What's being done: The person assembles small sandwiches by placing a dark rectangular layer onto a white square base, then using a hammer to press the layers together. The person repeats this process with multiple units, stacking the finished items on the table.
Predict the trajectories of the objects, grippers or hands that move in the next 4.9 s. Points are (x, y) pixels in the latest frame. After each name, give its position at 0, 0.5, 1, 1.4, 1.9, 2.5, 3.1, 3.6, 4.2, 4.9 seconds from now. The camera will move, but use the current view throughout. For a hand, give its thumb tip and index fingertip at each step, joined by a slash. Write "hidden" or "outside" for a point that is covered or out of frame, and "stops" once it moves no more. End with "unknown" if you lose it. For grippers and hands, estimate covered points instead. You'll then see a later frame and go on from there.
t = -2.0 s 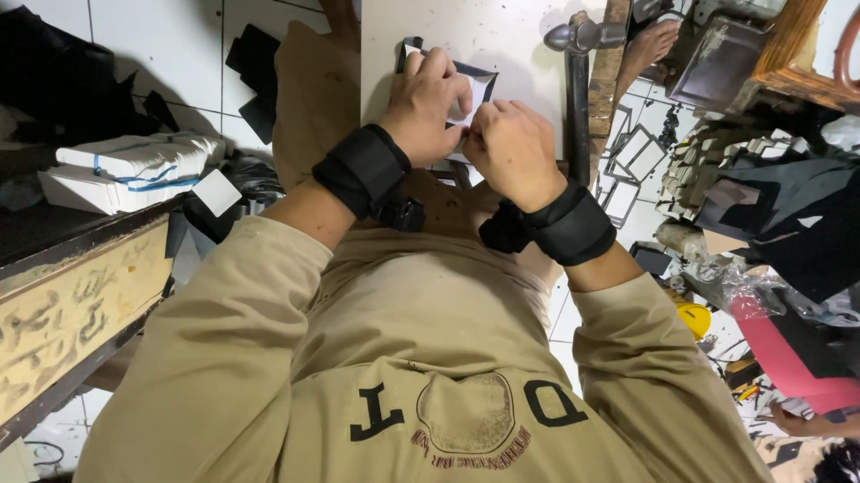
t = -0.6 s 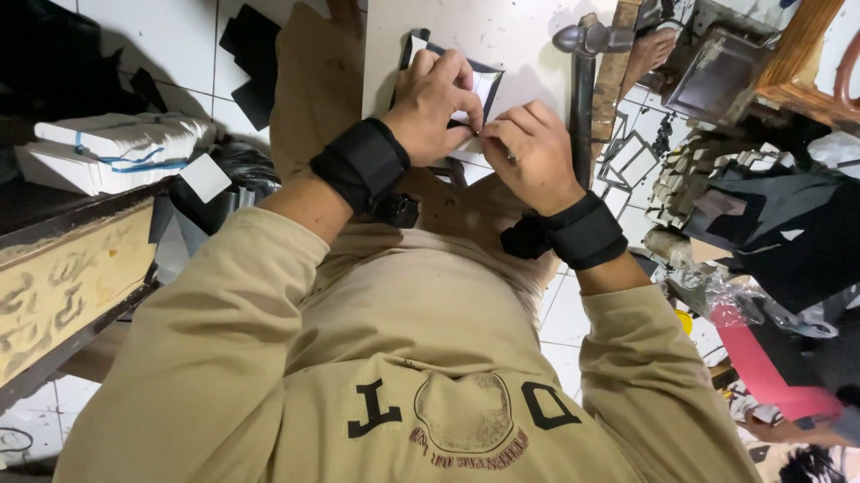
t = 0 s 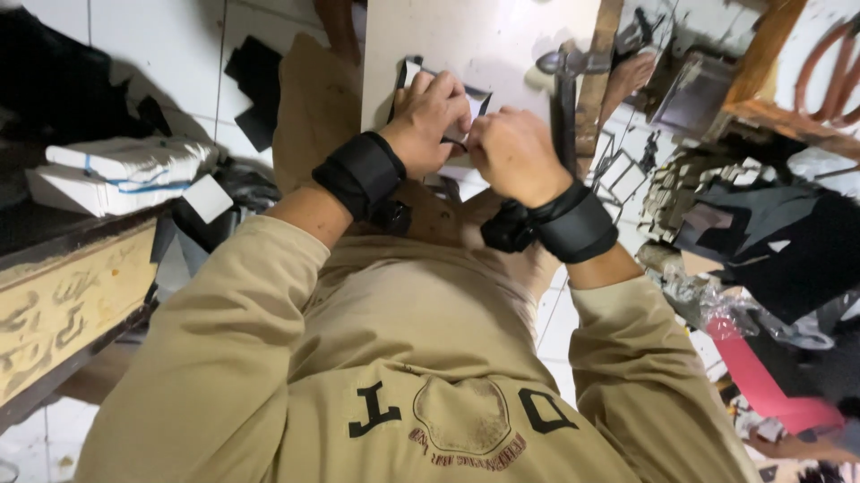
white card wrapped in black leather: (442, 105) (439, 106) (445, 106) (443, 107) (444, 102) (446, 103) (448, 102) (449, 99) (451, 94) (464, 89)
ball-peen hammer: (566, 110) (566, 110) (566, 110) (566, 110) (566, 110) (566, 110) (575, 107) (493, 181) (495, 169) (567, 122)
left hand: (457, 150)/(460, 134) (447, 148)/(449, 134) (451, 133)/(453, 126) (452, 146)/(454, 126) (454, 152)/(452, 130) (456, 149)/(458, 128) (453, 147)/(453, 128) (448, 130)/(456, 127) (447, 123)/(458, 117) (459, 117)/(466, 101)
right hand: (474, 152)/(472, 149) (473, 160)/(467, 153) (473, 161)/(468, 154) (471, 163)/(467, 154) (472, 157)/(465, 153) (472, 153)/(470, 147) (565, 111)/(587, 83) (479, 173)/(497, 160) (481, 168)/(497, 154) (548, 122)/(568, 96)

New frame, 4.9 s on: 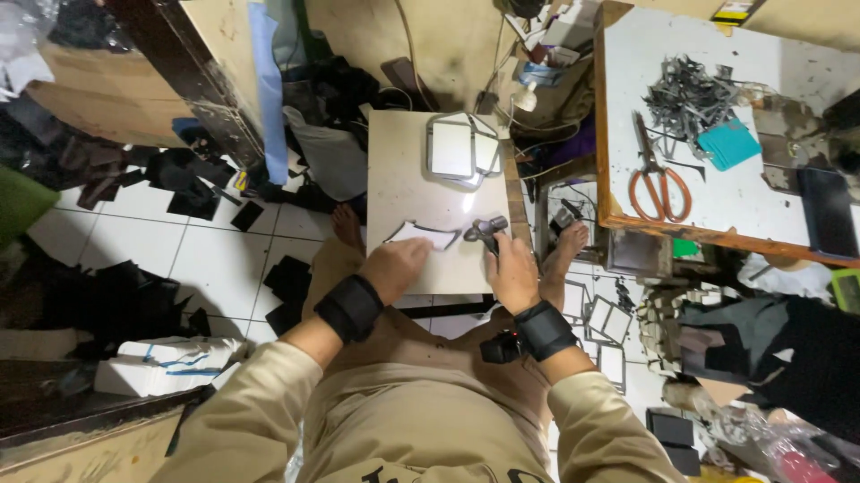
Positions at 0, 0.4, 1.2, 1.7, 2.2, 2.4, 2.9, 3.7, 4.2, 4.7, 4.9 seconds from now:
white card wrapped in black leather: (421, 240) (470, 241) (477, 254) (464, 265) (452, 267) (454, 255) (427, 260) stops
left hand: (420, 258)/(423, 248) (439, 241)/(441, 219) (447, 255)/(446, 213) (437, 272)/(438, 224) (439, 270)/(437, 242) (446, 256)/(449, 246) (438, 298)/(436, 275) (431, 292)/(429, 277) (429, 290)/(429, 281) (431, 291)/(433, 288) (435, 293)/(434, 289)
right hand: (488, 253)/(496, 235) (487, 241)/(495, 259) (493, 248)/(492, 259) (477, 250)/(474, 254) (468, 262)/(461, 259) (465, 263)/(463, 253) (454, 293)/(443, 275) (442, 297)/(442, 293) (439, 296)/(445, 291) (445, 296)/(442, 291) (446, 295)/(443, 290)

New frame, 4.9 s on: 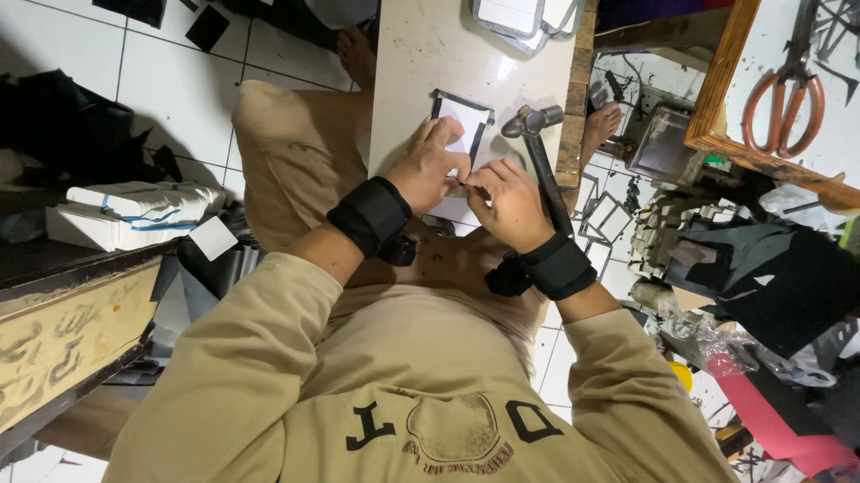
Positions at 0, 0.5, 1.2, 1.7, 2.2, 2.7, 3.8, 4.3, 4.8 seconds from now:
left hand: (454, 183)/(456, 178) (450, 178)/(450, 174) (454, 185)/(451, 181) (448, 179)/(451, 172) (444, 176)/(441, 155) stops
right hand: (471, 189)/(470, 183) (462, 195)/(466, 184) (470, 190)/(466, 183) (467, 188)/(464, 182) (466, 191)/(459, 185) (466, 187)/(461, 184) (466, 183)/(460, 178) (456, 170)/(461, 161) (526, 158)/(547, 137)

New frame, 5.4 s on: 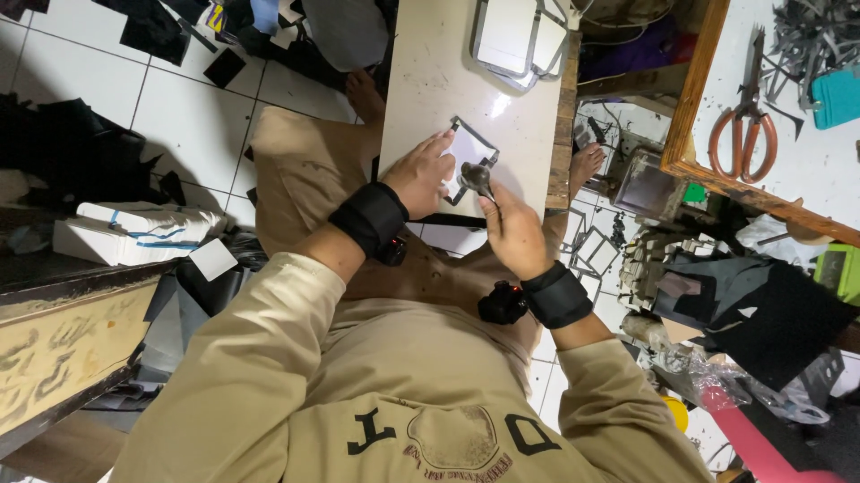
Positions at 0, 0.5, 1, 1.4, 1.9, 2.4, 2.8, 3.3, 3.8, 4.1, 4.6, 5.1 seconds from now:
ball-peen hammer: (490, 199) (484, 212) (484, 217) (484, 214) (492, 206) (499, 208) (514, 207) (519, 210) (525, 201) (523, 199) (527, 201) (531, 202)
right hand: (484, 198)/(488, 180) (479, 210)/(480, 192) (474, 216)/(476, 197) (477, 211)/(479, 196) (483, 204)/(485, 191) (487, 207)/(492, 194) (500, 204)/(506, 195) (498, 206)/(512, 193) (504, 195)/(520, 182) (504, 191)/(518, 178) (497, 190)/(514, 158) (495, 195)/(510, 155)

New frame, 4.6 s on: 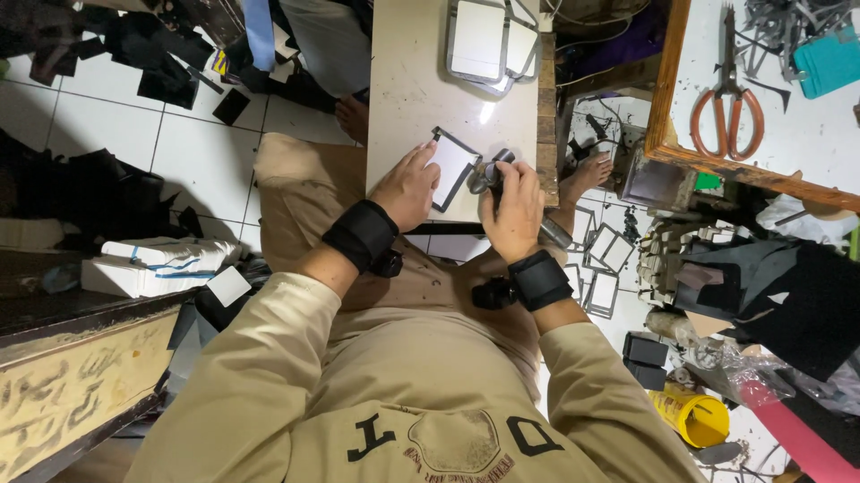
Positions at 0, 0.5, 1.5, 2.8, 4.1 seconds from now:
white card wrapped in black leather: (445, 168) (445, 171) (427, 180) stops
ball-peen hammer: (517, 203) (522, 203) (538, 204) stops
left hand: (427, 189)/(429, 185) (434, 197)/(430, 184) (424, 167)/(432, 158) (433, 213)/(433, 183) (438, 207)/(432, 186)
right hand: (488, 194)/(501, 162) (487, 199)/(498, 159) (466, 219)/(463, 196) (453, 218)/(446, 206) (449, 217)/(449, 210)

